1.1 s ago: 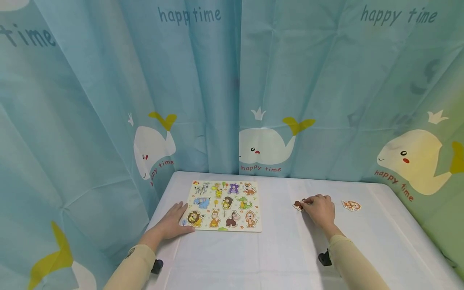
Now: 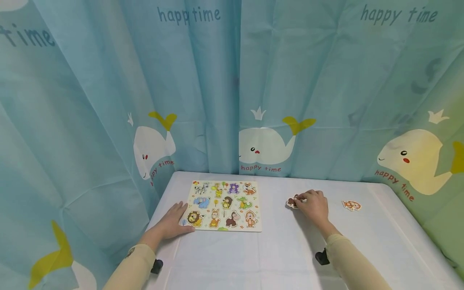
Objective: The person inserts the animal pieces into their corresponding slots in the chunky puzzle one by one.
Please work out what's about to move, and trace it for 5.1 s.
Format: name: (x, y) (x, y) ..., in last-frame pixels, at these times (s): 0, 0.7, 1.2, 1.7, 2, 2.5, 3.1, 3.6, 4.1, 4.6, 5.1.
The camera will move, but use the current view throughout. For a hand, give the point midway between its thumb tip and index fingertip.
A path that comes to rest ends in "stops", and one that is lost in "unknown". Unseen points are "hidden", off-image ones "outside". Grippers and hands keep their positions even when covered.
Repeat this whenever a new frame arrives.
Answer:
brown ostrich puzzle piece: (292, 203) (281, 201) (271, 204) (253, 210) (244, 215) (234, 220) (231, 220) stops
right hand: (297, 201) (285, 201) (274, 203) (257, 209) (247, 213) (237, 218) stops

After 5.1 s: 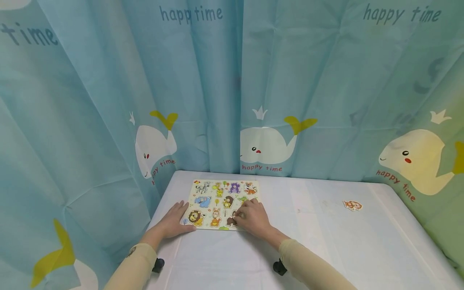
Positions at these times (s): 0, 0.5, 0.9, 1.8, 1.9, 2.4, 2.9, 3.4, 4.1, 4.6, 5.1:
right hand: (235, 218) (256, 203) (284, 198) (312, 201) (316, 202) (336, 204) (356, 208) stops

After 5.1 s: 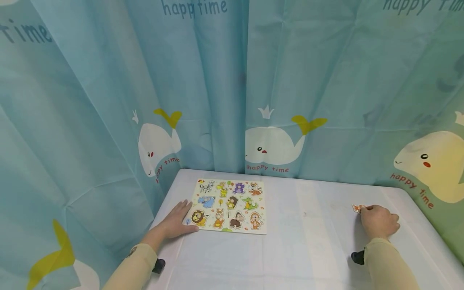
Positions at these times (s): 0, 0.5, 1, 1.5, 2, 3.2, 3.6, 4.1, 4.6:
orange monkey puzzle piece: (359, 209) (359, 209) (357, 206) (338, 201) (314, 200) (271, 210) (263, 215) (257, 219) (255, 219)
right hand: (369, 214) (369, 215) (367, 209) (342, 203) (316, 201) (272, 212) (263, 216) (259, 219) (256, 221)

